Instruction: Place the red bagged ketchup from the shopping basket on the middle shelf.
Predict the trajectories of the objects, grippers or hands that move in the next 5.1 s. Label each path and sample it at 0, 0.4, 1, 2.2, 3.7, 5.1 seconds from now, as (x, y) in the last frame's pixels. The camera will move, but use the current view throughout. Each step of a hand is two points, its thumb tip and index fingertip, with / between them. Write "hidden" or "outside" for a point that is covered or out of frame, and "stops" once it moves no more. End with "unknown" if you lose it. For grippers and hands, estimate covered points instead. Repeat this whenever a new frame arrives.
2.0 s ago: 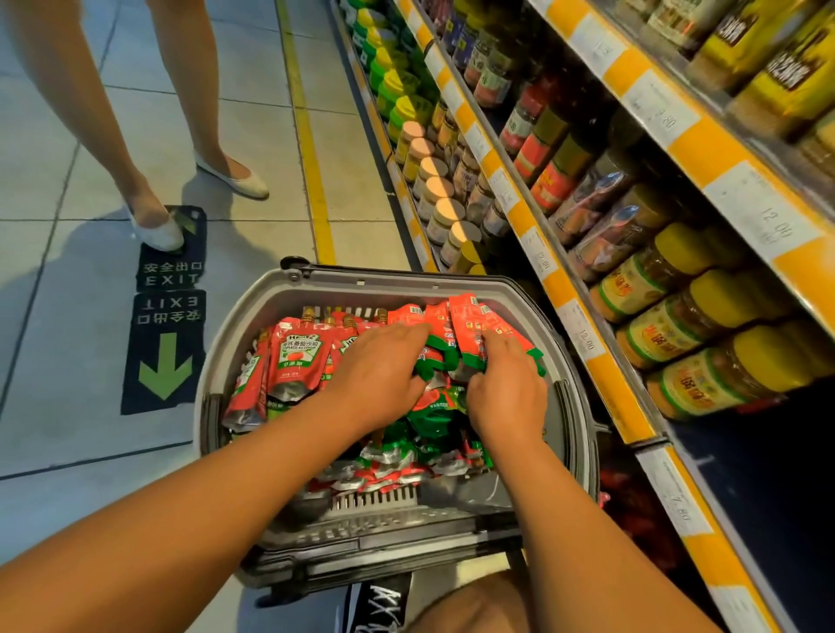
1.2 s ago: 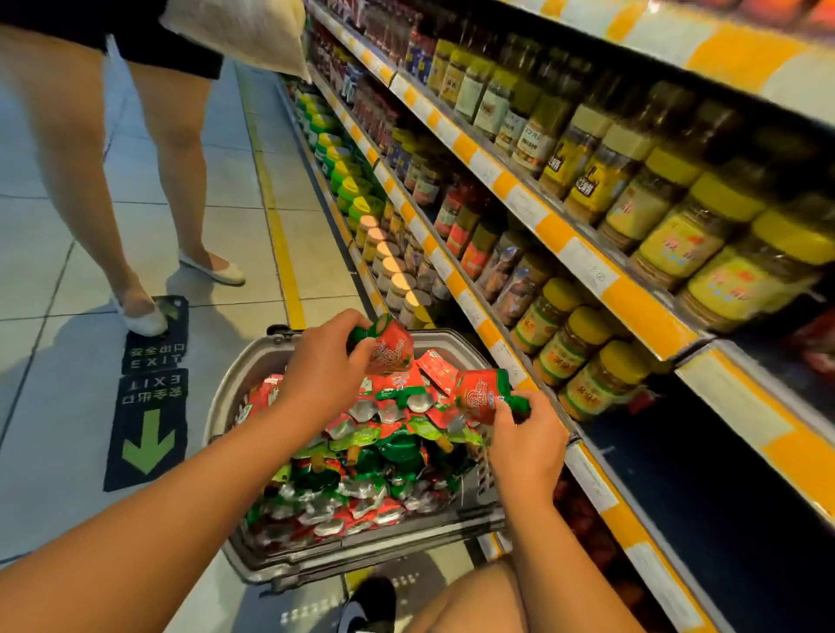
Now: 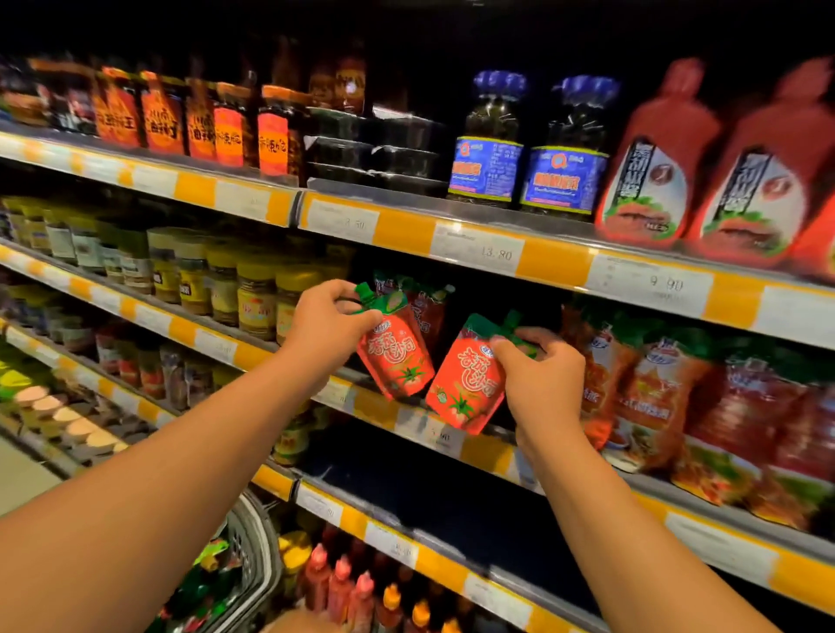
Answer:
red ketchup pouch with green top: (394, 347) (417, 336) (420, 345) (376, 318) (373, 311) (373, 311)
red ketchup pouch with green top: (470, 376) (481, 361) (474, 362) (422, 336) (409, 326) (409, 326)
left hand: (380, 309)/(363, 296) (412, 305)/(397, 284) (425, 357)/(412, 320) (375, 332)/(368, 301) (353, 335)/(343, 305) outside
right hand: (496, 332)/(511, 329) (497, 326)/(508, 322) (469, 379)/(485, 371) (404, 354)/(421, 346) (411, 352)/(433, 339) (90, 593)/(114, 549)

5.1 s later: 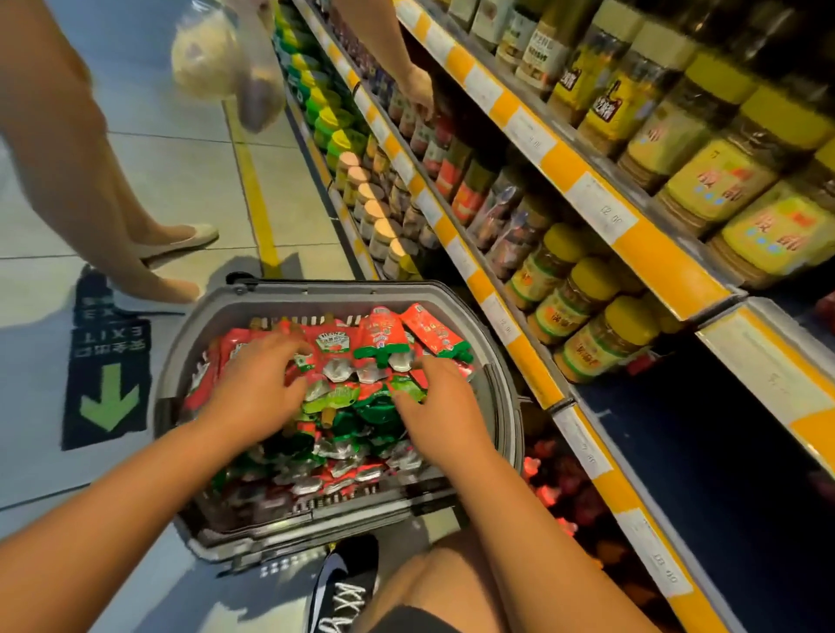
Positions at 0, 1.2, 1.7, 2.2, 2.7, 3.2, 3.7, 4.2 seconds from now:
red ketchup pouch with green top: (381, 335) (391, 333) (412, 347) (525, 359) (757, 379) outside outside outside
red ketchup pouch with green top: (434, 333) (423, 327) (447, 349) (579, 426) outside outside outside outside
left hand: (311, 382)/(309, 353) (390, 372)/(390, 333) (385, 341)/(387, 326) (517, 324)/(502, 298) (774, 326)/(738, 285) outside outside outside
right hand: (395, 386)/(414, 356) (428, 360)/(433, 346) (470, 361)/(477, 363) (587, 424)/(588, 425) outside outside outside outside

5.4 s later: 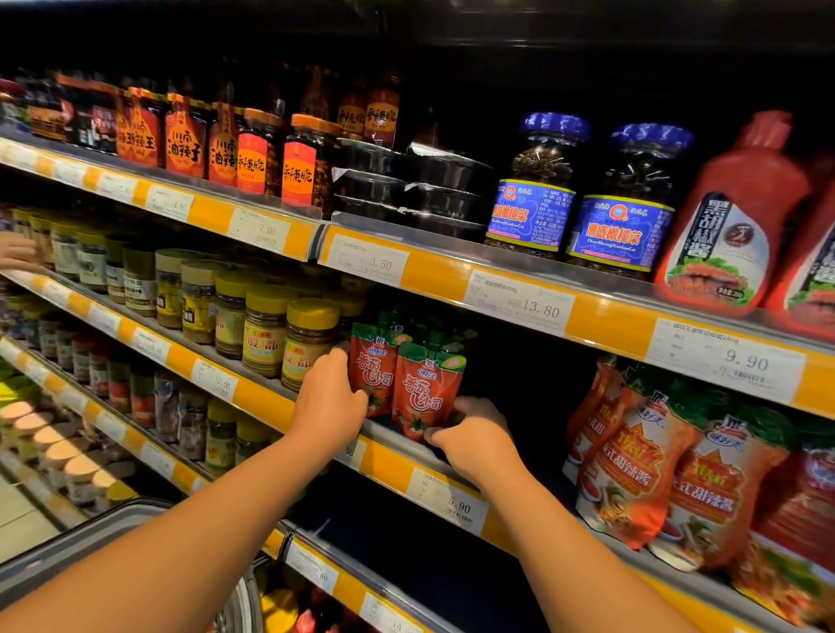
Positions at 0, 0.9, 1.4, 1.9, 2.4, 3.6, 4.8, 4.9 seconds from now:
red ketchup pouch with green top: (374, 369) (385, 353) stops
red ketchup pouch with green top: (425, 389) (423, 376) stops
left hand: (360, 386)/(351, 373) (367, 393)/(364, 377) (367, 395)/(368, 375) (346, 408)/(338, 366) (147, 528)/(151, 511) outside outside outside
right hand: (412, 431)/(430, 408) (401, 401)/(410, 391) (407, 397)/(428, 402) (409, 394)/(436, 413) (310, 479)/(311, 457) (77, 626)/(97, 605) outside/(78, 575) outside/(87, 566)

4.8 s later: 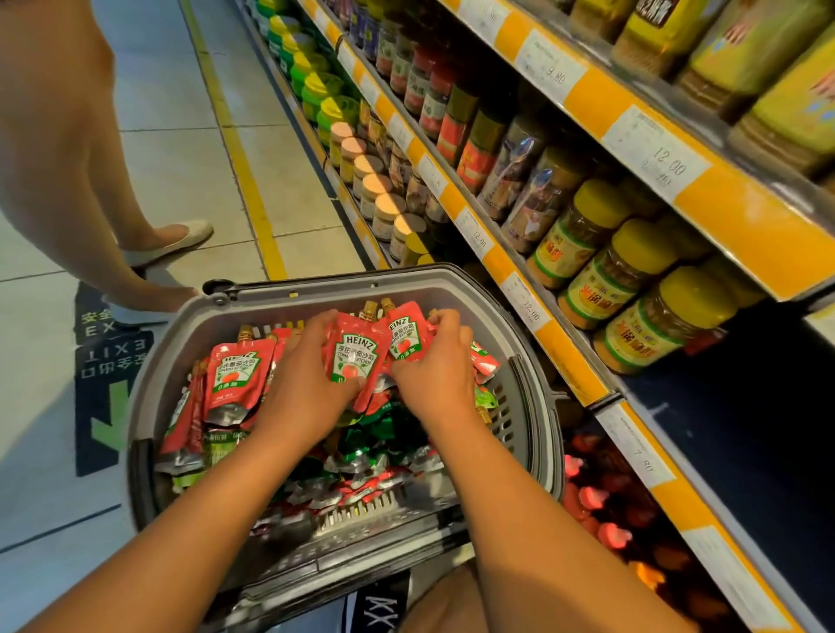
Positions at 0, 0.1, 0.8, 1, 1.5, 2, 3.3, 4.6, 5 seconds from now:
red Heinz ketchup pouch: (355, 358) (356, 361) (422, 394) (481, 413) outside outside outside outside outside
red Heinz ketchup pouch: (404, 335) (406, 339) (538, 375) (611, 421) outside hidden outside outside outside
left hand: (364, 380)/(337, 310) (366, 386)/(335, 309) (430, 413)/(409, 370) (486, 436)/(467, 388) (817, 534)/(831, 463) outside outside outside outside
right hand: (390, 365)/(423, 323) (389, 369)/(428, 317) (507, 409)/(548, 373) (566, 465)/(612, 410) outside unknown

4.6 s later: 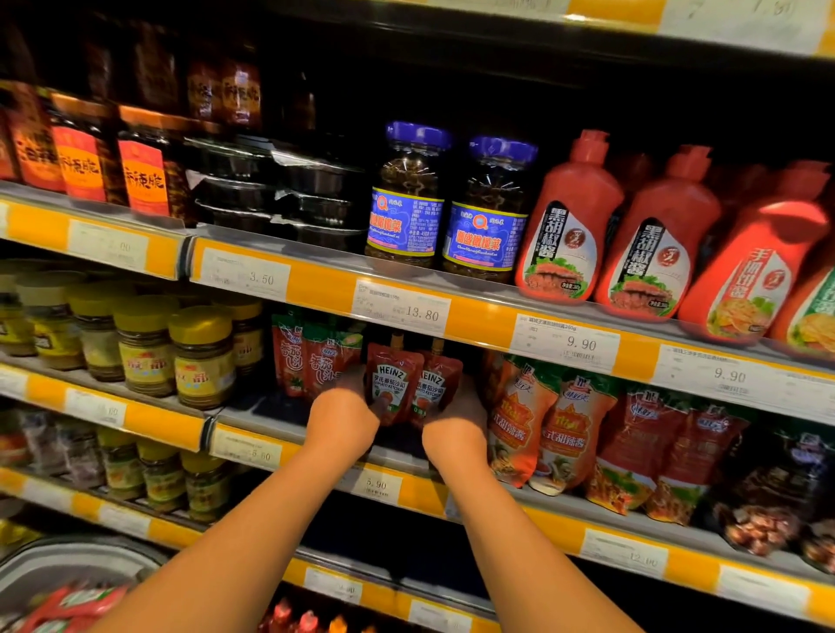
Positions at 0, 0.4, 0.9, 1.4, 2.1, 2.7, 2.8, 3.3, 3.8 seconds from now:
left hand: (387, 393)/(372, 376) (385, 390)/(371, 381) (376, 397)/(356, 407) (223, 552)/(218, 498) outside outside outside outside outside
right hand: (440, 406)/(443, 393) (438, 420)/(475, 376) (431, 431)/(451, 421) (284, 519)/(299, 452) outside outside/(37, 622) outside/(43, 618) outside outside

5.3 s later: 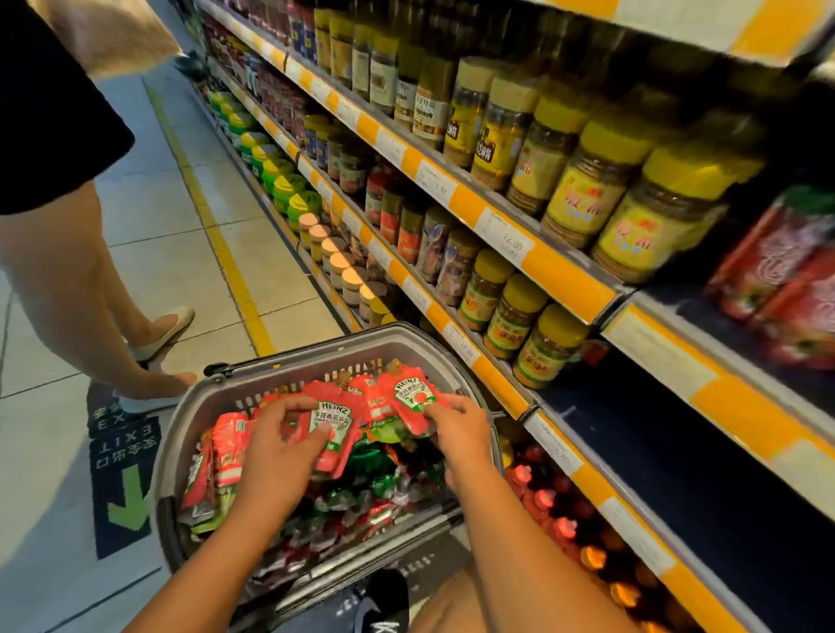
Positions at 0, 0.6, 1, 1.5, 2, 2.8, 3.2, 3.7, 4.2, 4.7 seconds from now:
red Heinz ketchup pouch: (330, 426) (520, 431) (819, 463) outside outside outside outside outside outside outside
red Heinz ketchup pouch: (412, 397) (614, 462) outside outside outside outside outside outside outside outside
left hand: (329, 426)/(318, 406) (514, 439)/(503, 398) (764, 453)/(783, 405) outside outside outside outside outside outside (832, 428)/outside
right hand: (422, 410)/(430, 401) (599, 516)/(610, 463) outside outside outside outside outside outside outside outside

